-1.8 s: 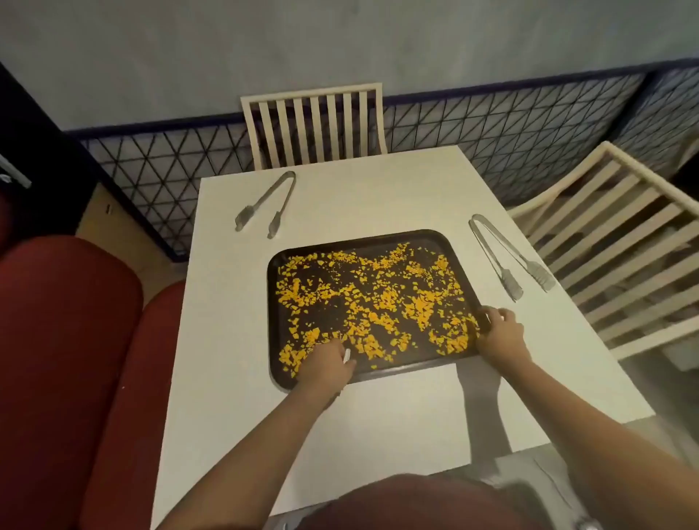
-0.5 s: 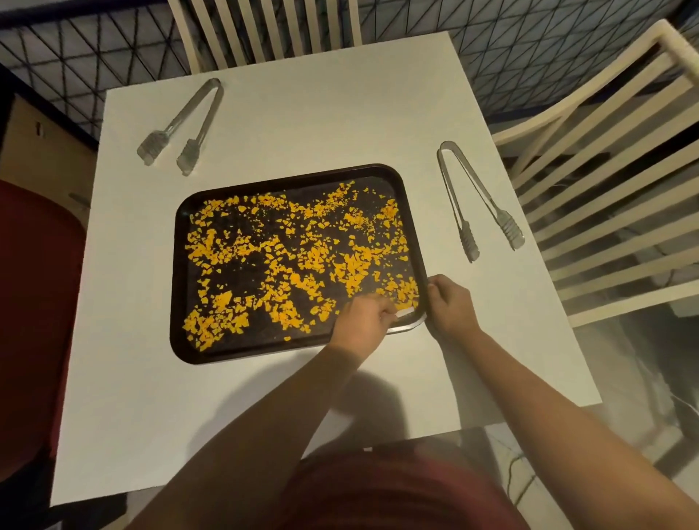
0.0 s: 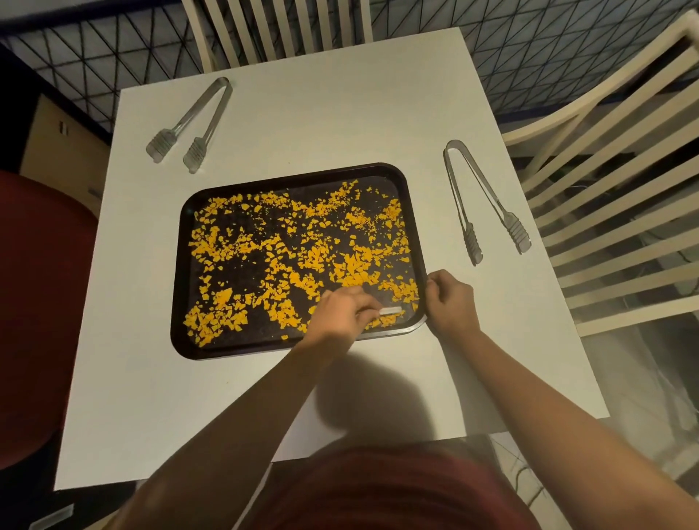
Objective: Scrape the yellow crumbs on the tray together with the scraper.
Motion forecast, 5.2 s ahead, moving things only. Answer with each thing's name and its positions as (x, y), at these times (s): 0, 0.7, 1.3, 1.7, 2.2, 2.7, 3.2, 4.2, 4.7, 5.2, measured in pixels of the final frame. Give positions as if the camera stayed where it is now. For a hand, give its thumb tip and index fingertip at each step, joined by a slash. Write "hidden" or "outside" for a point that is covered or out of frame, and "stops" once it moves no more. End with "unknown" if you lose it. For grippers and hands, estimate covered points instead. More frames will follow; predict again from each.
small white scraper: (388, 311) (376, 304) (355, 301) (383, 324) (380, 323) (382, 323) (375, 315) (398, 314) (406, 312) (393, 300)
left hand: (377, 308)/(380, 307) (366, 308)/(367, 305) (352, 305)/(355, 302) (373, 317)/(377, 315) (369, 316)/(373, 317) (373, 311)/(372, 316) (363, 308)/(366, 311) (389, 310)/(388, 308) (398, 311)/(396, 311) (382, 298)/(382, 299)

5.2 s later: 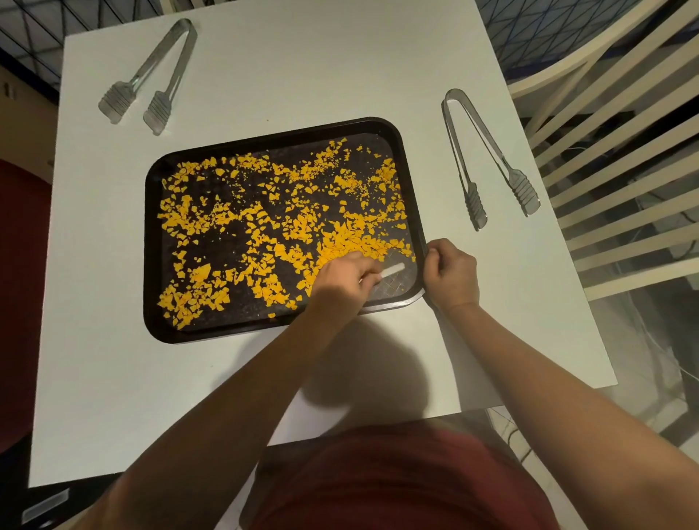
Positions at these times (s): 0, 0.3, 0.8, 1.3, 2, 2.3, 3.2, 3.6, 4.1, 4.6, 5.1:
small white scraper: (389, 271) (391, 293) (405, 281) (407, 259) (411, 255) (395, 240) (410, 249) (407, 242) (412, 245) (410, 246) (405, 239)
left hand: (377, 269)/(377, 270) (381, 290)/(380, 291) (396, 283)/(392, 284) (402, 266)/(398, 267) (405, 260)/(400, 264) (387, 246)/(385, 245) (404, 258)/(400, 262) (402, 251)/(399, 256) (408, 253)/(405, 257) (407, 258)/(407, 258) (397, 249)/(396, 253)

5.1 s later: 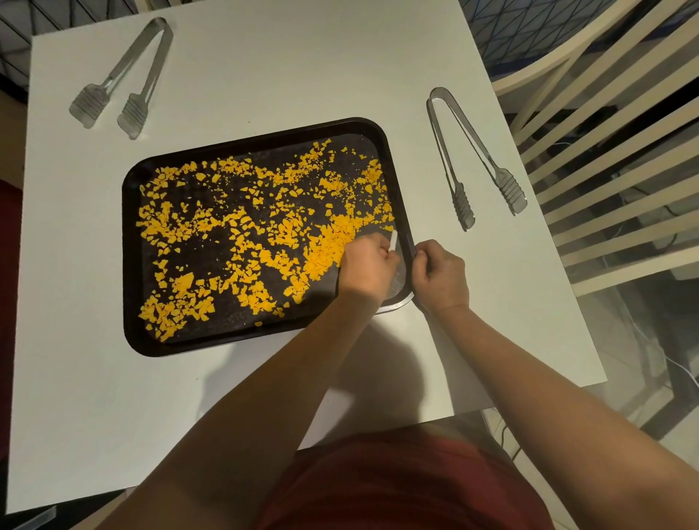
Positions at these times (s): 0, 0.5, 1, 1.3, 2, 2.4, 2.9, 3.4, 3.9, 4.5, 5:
small white scraper: (393, 242) (375, 237) (340, 237) (350, 236) (371, 212) (386, 215) (354, 202) (380, 197) (386, 206) (382, 192) (384, 187)
left hand: (385, 252)/(384, 256) (370, 246)/(367, 244) (333, 246)/(329, 242) (343, 244)/(342, 242) (362, 217)/(359, 215) (382, 226)/(381, 229) (349, 212)/(350, 214) (375, 204)/(373, 212) (378, 216)/(378, 221) (377, 201)/(376, 206) (380, 197)/(377, 202)
right hand: (422, 252)/(415, 257) (422, 252)/(415, 257) (423, 253)/(414, 258) (420, 243)/(410, 245) (409, 219)/(401, 221) (406, 204)/(399, 207) (409, 193)/(399, 182) (403, 190)/(396, 184) stops

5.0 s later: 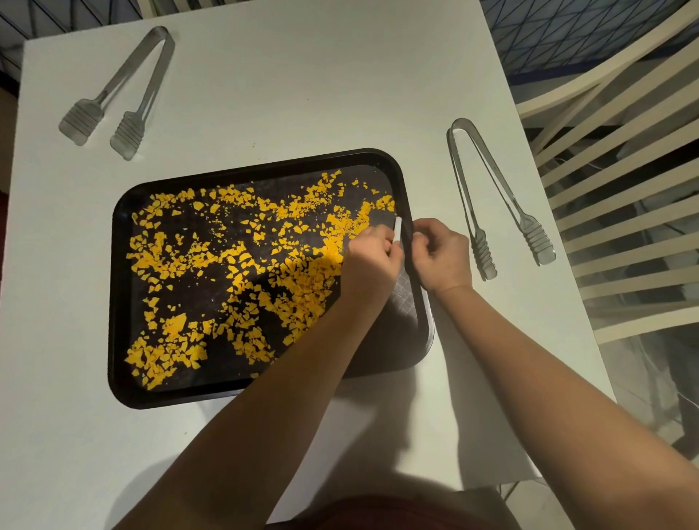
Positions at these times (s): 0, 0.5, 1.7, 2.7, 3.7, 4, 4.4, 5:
small white scraper: (398, 229) (392, 222) (371, 195) (381, 195) (359, 178) (386, 176) (367, 175) (386, 204)
yellow crumbs: (264, 274) (263, 275) (255, 273) (254, 272) (250, 273) stops
left hand: (392, 240)/(389, 244) (387, 232)/(386, 232) (366, 202)/(361, 198) (379, 203)/(376, 207) (362, 184)/(357, 185) (381, 183)/(378, 188) (372, 184)/(368, 187) (377, 204)/(379, 205)
right hand: (419, 233)/(409, 227) (418, 233)/(410, 228) (414, 212)/(404, 208) stops

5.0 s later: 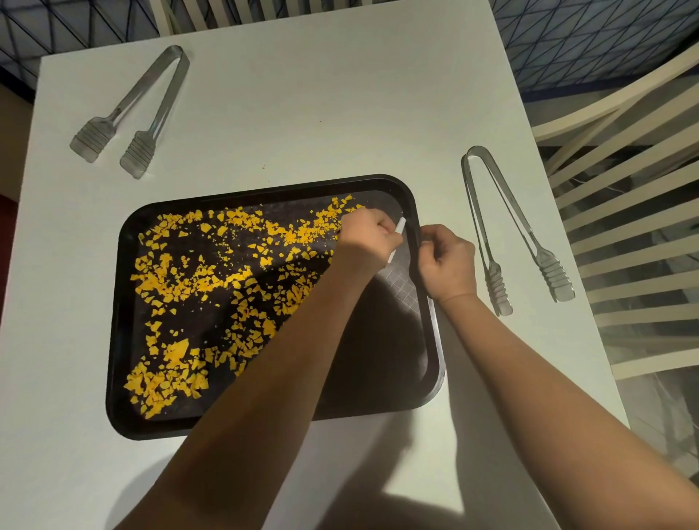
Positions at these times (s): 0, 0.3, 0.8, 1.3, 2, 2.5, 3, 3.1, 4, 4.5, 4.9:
small white scraper: (398, 233) (400, 227) (401, 212) (392, 208) (380, 201) (397, 213) (398, 227) (401, 234) (402, 222) (339, 214) (386, 198)
left hand: (388, 233)/(389, 233) (392, 232)/(393, 234) (395, 221)/(392, 223) (390, 217)/(385, 220) (366, 202)/(370, 204) (378, 204)/(383, 213) (390, 231)/(386, 233) (395, 248)/(387, 250) (397, 231)/(392, 226) (341, 226)/(339, 221) (379, 207)/(379, 206)

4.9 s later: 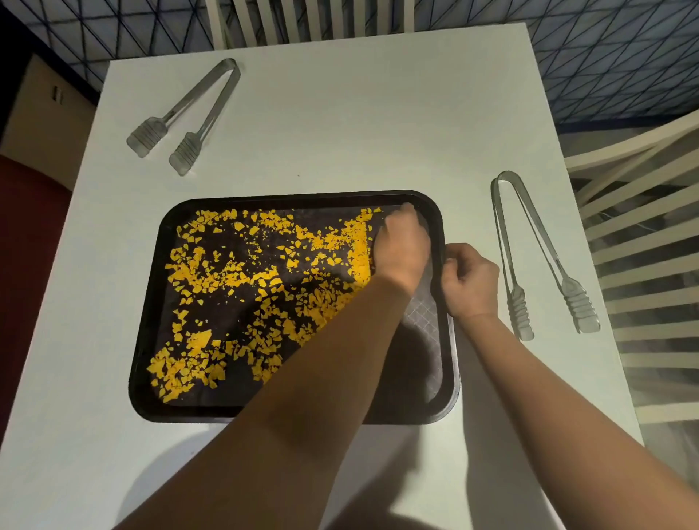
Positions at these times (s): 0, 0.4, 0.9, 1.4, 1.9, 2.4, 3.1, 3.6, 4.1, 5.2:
small white scraper: (415, 213) (338, 219) (429, 245) (373, 231) (329, 218) (431, 274) (403, 267) (343, 242) (393, 289) (323, 220)
left hand: (407, 222)/(407, 221) (337, 229)/(338, 228) (420, 253)/(417, 249) (372, 239)/(367, 237) (327, 228)/(328, 227) (423, 295)/(418, 296) (400, 279)/(400, 277) (343, 251)/(340, 249) (383, 298)/(383, 299) (303, 216)/(303, 217)

